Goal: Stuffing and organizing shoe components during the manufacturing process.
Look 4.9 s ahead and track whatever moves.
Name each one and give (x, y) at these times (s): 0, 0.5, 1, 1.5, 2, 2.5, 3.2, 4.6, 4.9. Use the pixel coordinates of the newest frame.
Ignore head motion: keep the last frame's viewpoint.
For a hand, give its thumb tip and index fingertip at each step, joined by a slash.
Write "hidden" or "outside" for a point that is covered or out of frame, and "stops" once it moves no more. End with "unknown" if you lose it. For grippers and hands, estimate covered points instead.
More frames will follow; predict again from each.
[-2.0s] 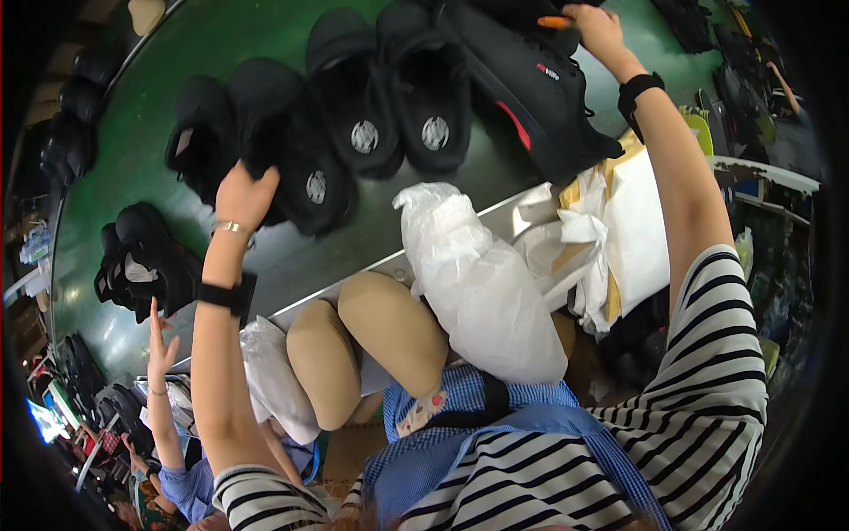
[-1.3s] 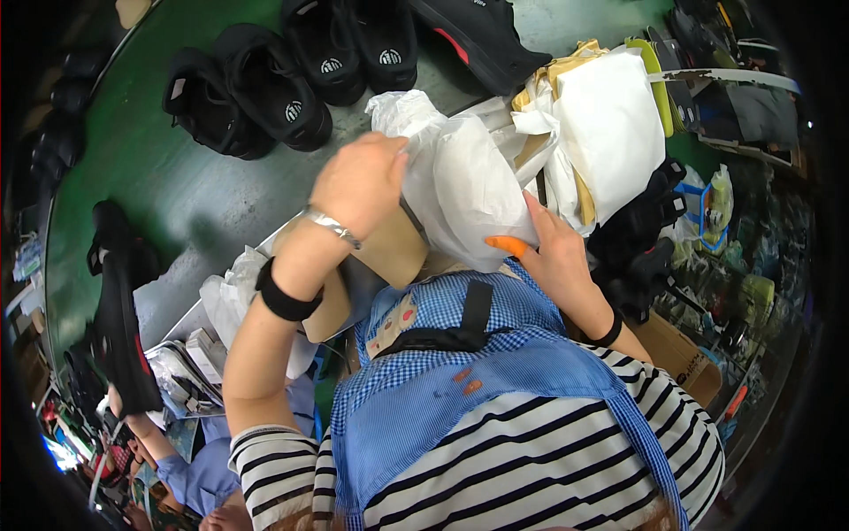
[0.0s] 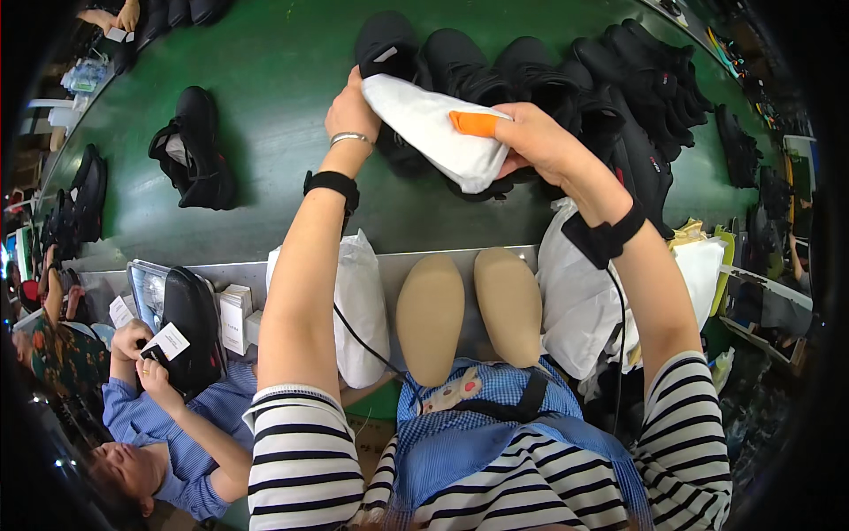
black slip-on shoe: (395, 73) (383, 108) (378, 113) (346, 115) (307, 108) stops
black slip-on shoe: (464, 82) (464, 82) (464, 82) (464, 82) (464, 82) (464, 82) (464, 82) (376, 132) (362, 130)
large stack of white paper stuffing: (578, 292) (578, 292) (578, 292) (578, 292) (581, 301) (572, 323) (561, 293) stops
white paper shoe stuffing: (431, 130) (397, 114) (361, 108) (335, 105) (323, 115) stops
white paper shoe stuffing: hidden hidden hidden hidden hidden (574, 224) (474, 148) hidden (341, 124)
left hand: (373, 99)/(355, 67) (371, 112)/(357, 89) (360, 125)/(344, 99) (333, 121)/(297, 109) (608, 288)/(618, 254) (643, 227)/(589, 170) (380, 76)/(359, 59) (361, 109)/(356, 81) (342, 122)/(325, 86)
right hand: (475, 129)/(464, 138) (389, 111)/(414, 92) (373, 108)/(381, 108) (548, 161)/(546, 145) (618, 296)/(608, 296) (637, 276)/(657, 266) (538, 209)/(525, 184) (390, 114)/(395, 113) (562, 74)/(567, 72)

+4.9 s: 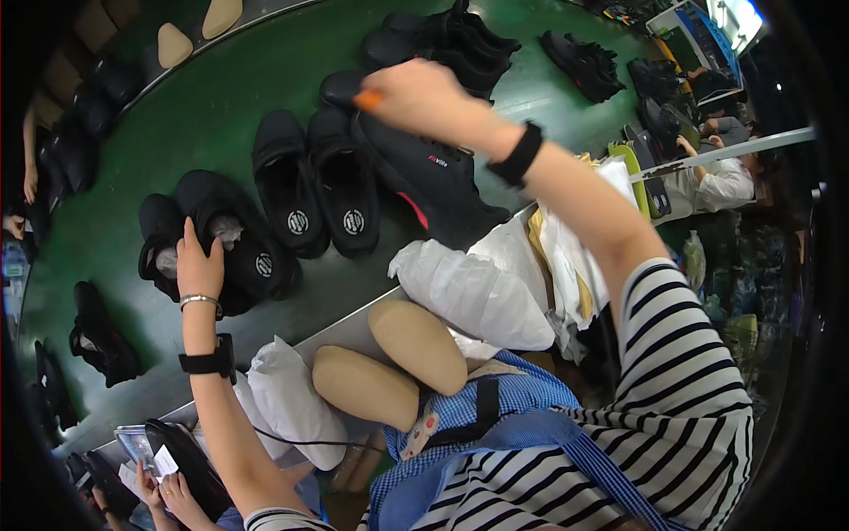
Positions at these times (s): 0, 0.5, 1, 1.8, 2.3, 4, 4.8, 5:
black slip-on shoe: (236, 236) (204, 241) stops
black slip-on shoe: (289, 183) (289, 183) (289, 183) (276, 190) (275, 223) (274, 233) (264, 238) (258, 238)
black lace-up sneaker with red accent: (427, 175) (427, 175) (430, 186) (472, 135) stops
black lace-up sneaker with red accent: (378, 96) (378, 96) (429, 99) (468, 86) (468, 86) (468, 86) (468, 86) hidden
black lace-up sneaker: (438, 56) (436, 64) (474, 81) (505, 67) (505, 67) (505, 67) (505, 67) hidden
white paper shoe stuffing: (225, 232) (176, 262) stops
left hand: (212, 240)/(187, 214) (441, 207)/(421, 179) (426, 183)/(394, 151) (245, 173)/(241, 163) (239, 163)/(242, 171) (236, 173)/(244, 176) (229, 182)/(238, 183) (220, 190)/(226, 192)
right hand: (366, 105)/(375, 98) (434, 90)/(443, 59) (471, 81)/(461, 52) (387, 164)/(378, 159) (273, 158)/(263, 156) (269, 161)/(267, 174) (259, 169)/(259, 177) (260, 183)/(256, 176)

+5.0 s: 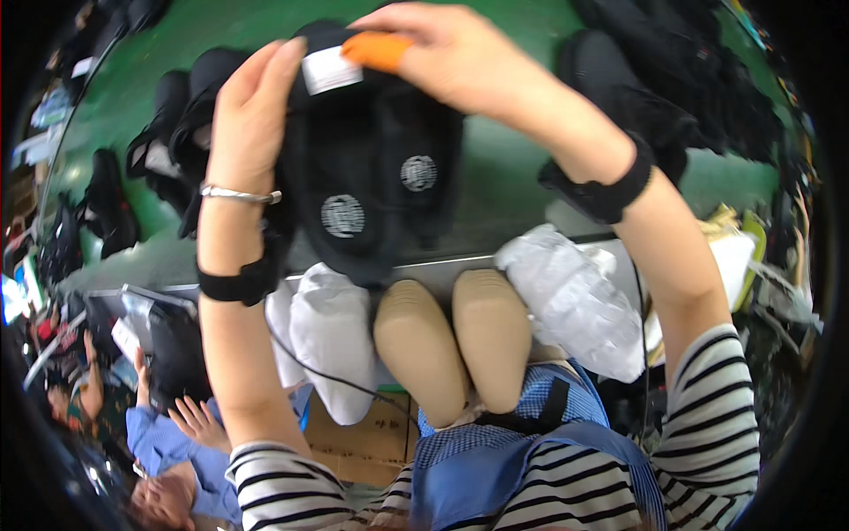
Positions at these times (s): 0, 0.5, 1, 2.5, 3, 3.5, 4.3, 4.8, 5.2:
black slip-on shoe: (340, 157) (284, 142) (310, 119) (342, 59) (342, 59) (342, 59) (342, 59) (342, 59) hidden
large stack of white paper stuffing: (570, 303) (570, 303) (570, 303) (570, 303) (596, 286) (633, 392) (610, 424) (652, 339) (671, 323)
left hand: (290, 54)/(302, 60) (354, 150)/(303, 142) (368, 110)/(330, 97) (534, 130)/(504, 119) (601, 167)/(560, 164) (670, 333)/(672, 298) (639, 359)/(626, 344) (662, 301)/(652, 262) (645, 381)/(653, 337)
right hand: (366, 59)/(360, 46) (669, 131)/(684, 87) (660, 110)/(664, 107) (583, 358)/(589, 319) (579, 339)/(595, 295) (594, 413)/(608, 392) (573, 450)/(598, 443) (619, 343)/(646, 324) (620, 339)/(658, 323)

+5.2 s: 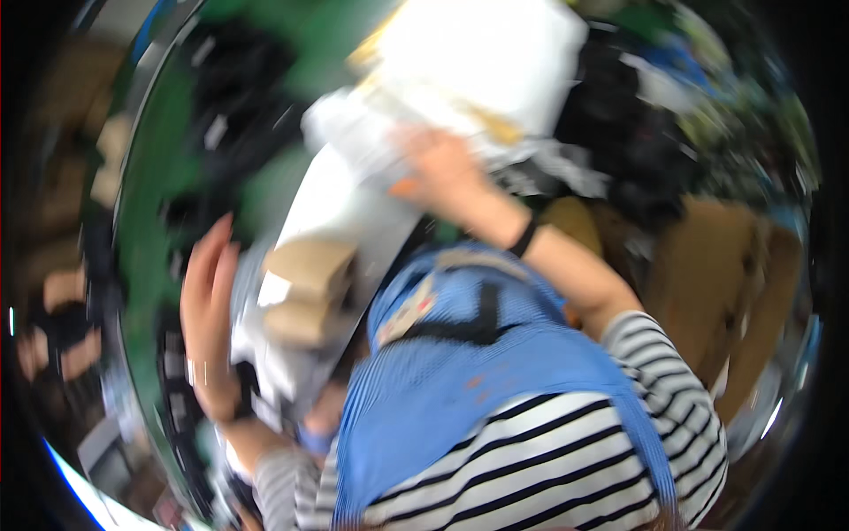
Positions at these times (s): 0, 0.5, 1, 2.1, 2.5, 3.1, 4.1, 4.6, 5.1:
large cardboard box of paper stuffing: (723, 299) (723, 299) (723, 299) (696, 336) (597, 401) (619, 389) (611, 417) (611, 417) hidden
small stack of white paper stuffing: hidden hidden hidden hidden hidden hidden (623, 224) (662, 266) (414, 297)
small stack of white paper stuffing: hidden hidden hidden hidden hidden hidden (646, 251) (702, 282) (479, 253)
left hand: (230, 251)/(231, 225) (490, 99)/(492, 72) (764, 198)/(764, 185) (806, 257)/(801, 237) (732, 375)/(732, 366) (694, 331)/(694, 322) (641, 226)/(631, 204) (686, 216)/(671, 223) (337, 237)/(354, 240)
right hand: (408, 183)/(402, 134) (680, 241)/(691, 225) (765, 317)/(764, 313) (652, 469)/(642, 473) (559, 510)/(552, 511) (671, 400)/(679, 393) (652, 266)/(647, 261) (692, 318)/(693, 296) (521, 248)/(497, 226)

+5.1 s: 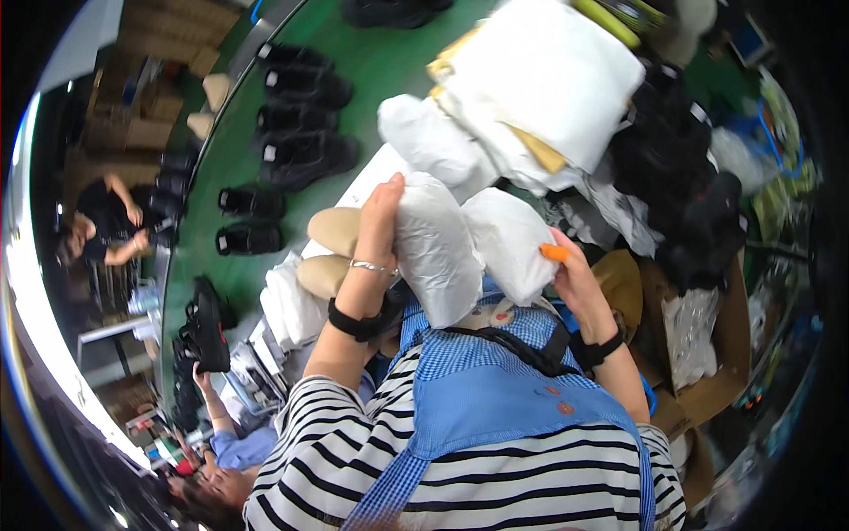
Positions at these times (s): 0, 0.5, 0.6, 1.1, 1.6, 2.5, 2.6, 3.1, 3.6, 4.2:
black slip-on shoe: (249, 239) (249, 239) (249, 239) (249, 239) (249, 239) (249, 239) (249, 239) (249, 239) (240, 265) (247, 265)
small stack of white paper stuffing: (438, 248) (387, 208) (391, 205) (381, 196) (400, 214) (350, 182) (383, 197) (381, 207) stops
small stack of white paper stuffing: (511, 243) (429, 182) (425, 178) (394, 173) stops
white paper shoe stuffing: hidden hidden hidden hidden (335, 179) (343, 104) (346, 141) (291, 197) (216, 243) (229, 270)
left hand: (395, 179)/(410, 191) (336, 170)/(361, 182) (341, 168)/(363, 186) (342, 171)/(353, 181) (361, 173)/(358, 179) (321, 192)/(337, 183) (354, 198)/(370, 193) (296, 219)/(289, 213) (231, 257)/(234, 256) (240, 272)/(233, 278)
right hand: (548, 249)/(535, 227) (456, 179)/(449, 180) (450, 178)/(453, 179) (402, 223)/(401, 182) (390, 185)/(392, 165) (401, 117)/(399, 125) (400, 151)/(399, 160) (331, 203)/(337, 187) (228, 231)/(236, 222) (229, 248)/(243, 250)

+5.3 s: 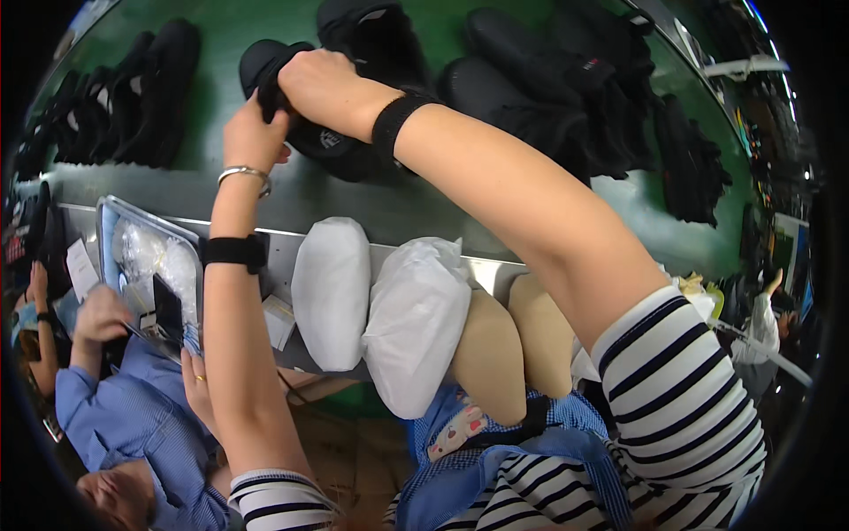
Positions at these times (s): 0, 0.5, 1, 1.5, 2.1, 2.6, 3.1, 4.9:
black slip-on shoe: (312, 117) (300, 100) stops
black slip-on shoe: (374, 42) (374, 42) (357, 108) (536, 89) (593, 140) stops
black lace-up sneaker with red accent: (517, 113) (517, 113) (517, 113) (517, 113) (517, 113) (517, 113) (517, 113) (614, 176)
black lace-up sneaker: (610, 73) (610, 73) (599, 116) (625, 134) (649, 153) stops
small stack of white paper stuffing: hidden (619, 333) (619, 333) (619, 333) (607, 320) (608, 324) stops
white paper shoe stuffing: hidden hidden hidden hidden hidden (687, 358) (670, 284) (517, 84)
left hand: (282, 107)/(276, 94) (304, 68)/(302, 46) (412, 161)/(391, 143) (568, 139)/(545, 128) (612, 288)/(620, 259) (682, 348)/(664, 303) (679, 268)/(641, 233) (584, 154)/(582, 109)
right hand: (295, 101)/(302, 93) (653, 100)/(661, 93) (606, 128)/(616, 130) (691, 171)/(702, 170) (594, 365)/(624, 336) (660, 386)/(685, 361) (661, 322)/(661, 278) (605, 134)/(599, 113)

